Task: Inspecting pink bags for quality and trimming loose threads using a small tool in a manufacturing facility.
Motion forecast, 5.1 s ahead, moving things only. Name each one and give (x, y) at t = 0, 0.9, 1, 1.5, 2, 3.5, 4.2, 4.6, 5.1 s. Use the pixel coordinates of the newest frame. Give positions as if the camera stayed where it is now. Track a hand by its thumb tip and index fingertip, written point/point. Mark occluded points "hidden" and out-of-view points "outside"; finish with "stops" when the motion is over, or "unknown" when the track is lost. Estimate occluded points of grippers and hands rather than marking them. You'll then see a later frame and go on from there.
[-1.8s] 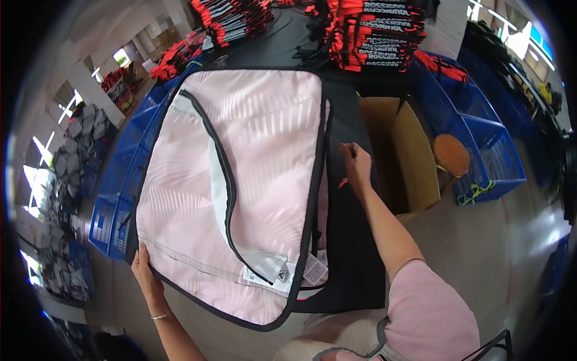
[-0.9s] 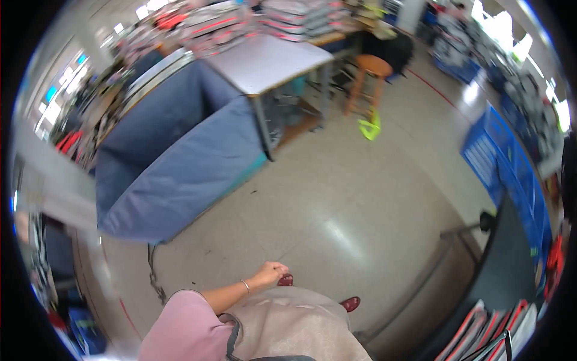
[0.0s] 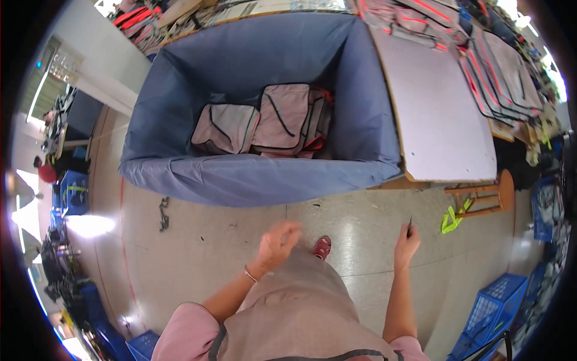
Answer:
pink bag with black trim: (226, 127) (230, 127) (229, 129) (228, 130) (242, 99) (347, 41) (391, 93) (415, 110) (418, 100)
small black thread snips: (409, 227) (396, 188) (404, 195) (409, 193) (377, 187) (407, 212) (420, 224) (446, 229) (371, 139)
left hand: (297, 235)/(298, 228) (246, 154)/(244, 153) (245, 153)/(241, 148) (243, 146)/(241, 148) (221, 94)/(226, 97) (296, 5)/(315, 2) (319, 76)/(335, 77) (357, 104)/(366, 118) (362, 114)/(372, 128)
right hand: (405, 225)/(404, 232) (393, 182)/(396, 182) (401, 187)/(404, 190) (400, 190)/(405, 193) (378, 187)/(377, 183) (408, 206)/(408, 206) (420, 218)/(414, 222) (444, 221)/(438, 226) (373, 148)/(381, 130)

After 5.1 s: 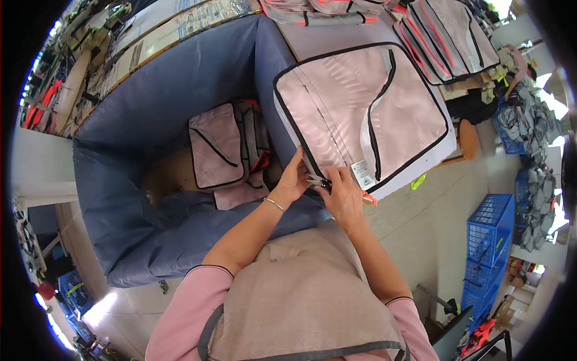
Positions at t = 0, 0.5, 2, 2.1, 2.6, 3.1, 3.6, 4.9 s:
pink bag with black trim: (361, 116) (352, 112) (365, 100) (364, 108) (376, 108) (370, 126) (378, 123) (367, 137)
small black thread snips: (320, 183) (347, 163) (405, 162) (387, 185) (334, 133) (435, 85) (383, 147) (335, 156)
left hand: (300, 147)/(314, 154) (329, 174)/(335, 167) (331, 156)/(326, 135) (322, 135)/(311, 110) (327, 126)/(322, 113) (278, 141)/(278, 140) (298, 164)/(284, 143) (308, 153)/(317, 150)
right hand: (324, 190)/(328, 171) (338, 162)/(344, 164) (392, 165)/(403, 162) (376, 189)/(384, 185) (342, 136)/(357, 118) (434, 91)/(433, 84) (401, 146)/(396, 135) (338, 164)/(346, 156)

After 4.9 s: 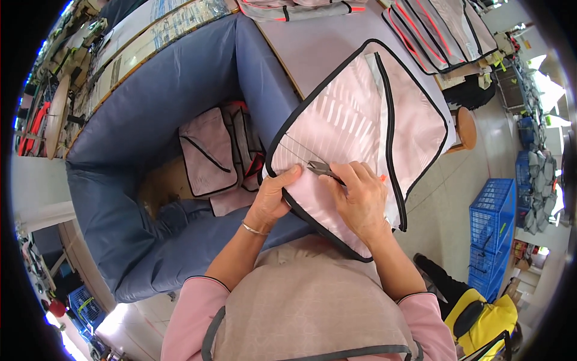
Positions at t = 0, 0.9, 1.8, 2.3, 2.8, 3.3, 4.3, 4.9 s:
small black thread snips: (325, 171) (324, 172) (322, 136) (316, 158) (328, 171) (335, 156) (294, 146) (350, 138)
left hand: (297, 166)/(306, 161) (296, 170)/(304, 163) (297, 178)/(301, 166) (296, 179)/(298, 166) (288, 178)/(295, 172) (282, 171)/(279, 172) unknown
right hand: (328, 178)/(336, 170) (330, 178)/(339, 173) (311, 140)/(316, 127) (309, 163)/(312, 157) (323, 174)/(329, 160) (326, 161)/(335, 145) (300, 150)/(308, 144) (344, 142)/(348, 133)

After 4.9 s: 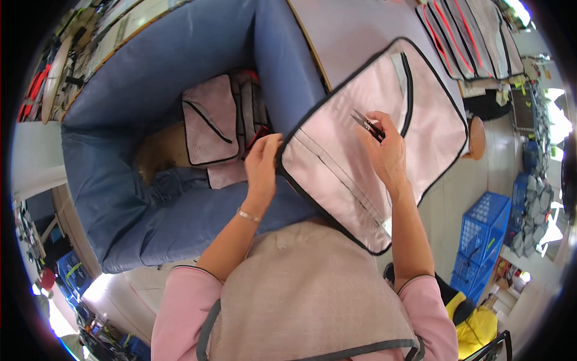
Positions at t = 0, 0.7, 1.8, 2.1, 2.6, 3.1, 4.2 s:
pink bag with black trim: (374, 144) (371, 136) (382, 134) (385, 133) (382, 132) (383, 134) (380, 128)
small black thread snips: (369, 126) (377, 174) (384, 167) (376, 170) (374, 165) (372, 167) (366, 136)
left hand: (274, 138)/(280, 139) (318, 162)/(323, 156) (337, 165)/(343, 160) (350, 168)/(357, 163) (351, 173)/(355, 163) (351, 173)/(355, 167) (346, 181)/(341, 164)
right hand: (362, 130)/(367, 121) (364, 170)/(370, 161) (378, 170)/(386, 159) (371, 177)/(386, 174) (375, 173)/(388, 171) (376, 173)/(388, 172) (356, 133)/(365, 131)

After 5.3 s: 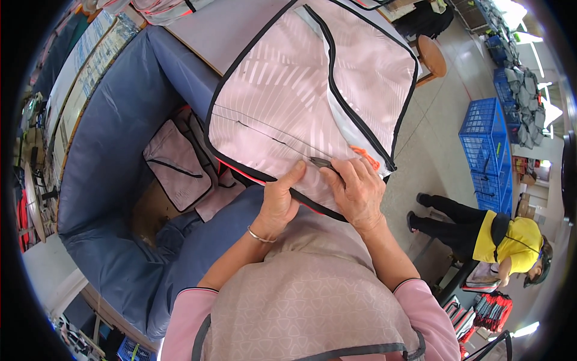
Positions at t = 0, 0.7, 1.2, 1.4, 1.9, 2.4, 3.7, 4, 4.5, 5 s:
small black thread snips: (325, 164) (322, 151) (324, 139) (322, 136) (374, 181) (348, 177) (402, 152) (388, 141) (393, 135) (393, 138)
left hand: (300, 164)/(302, 156) (289, 161)/(292, 152) (309, 176)/(296, 164) (317, 186)/(310, 177) (326, 187)/(321, 169) (328, 186)/(325, 169) (229, 152)/(234, 156) (324, 190)/(328, 163) (138, 171)/(131, 165) (153, 112)/(152, 111)
right hand: (325, 171)/(337, 165) (309, 163)/(328, 148) (314, 138)/(320, 137) (313, 137)/(318, 138) (359, 177)/(367, 170) (347, 184)/(361, 178) (389, 149)/(393, 149) (371, 130)/(368, 136) (374, 130)/(370, 131) (377, 134)/(373, 138)

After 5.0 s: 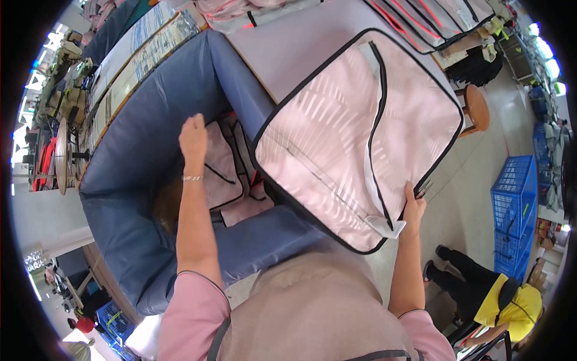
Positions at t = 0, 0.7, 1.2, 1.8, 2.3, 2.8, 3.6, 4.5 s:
pink bag with black trim: (357, 140) (374, 136) (379, 140) (376, 182) (408, 287) outside outside outside
small black thread snips: (423, 190) (422, 186) (411, 210) hidden hidden outside outside outside
left hand: (204, 116)/(204, 114) (281, 158)/(280, 172) (314, 136)/(296, 124) (293, 166)/(298, 142) (385, 280)/(383, 257) (430, 360)/(430, 358) unknown
right hand: (408, 184)/(404, 187) (414, 182)/(411, 182) (403, 204)/(402, 206) (368, 236)/(373, 228) (374, 313)/(377, 309) outside outside outside

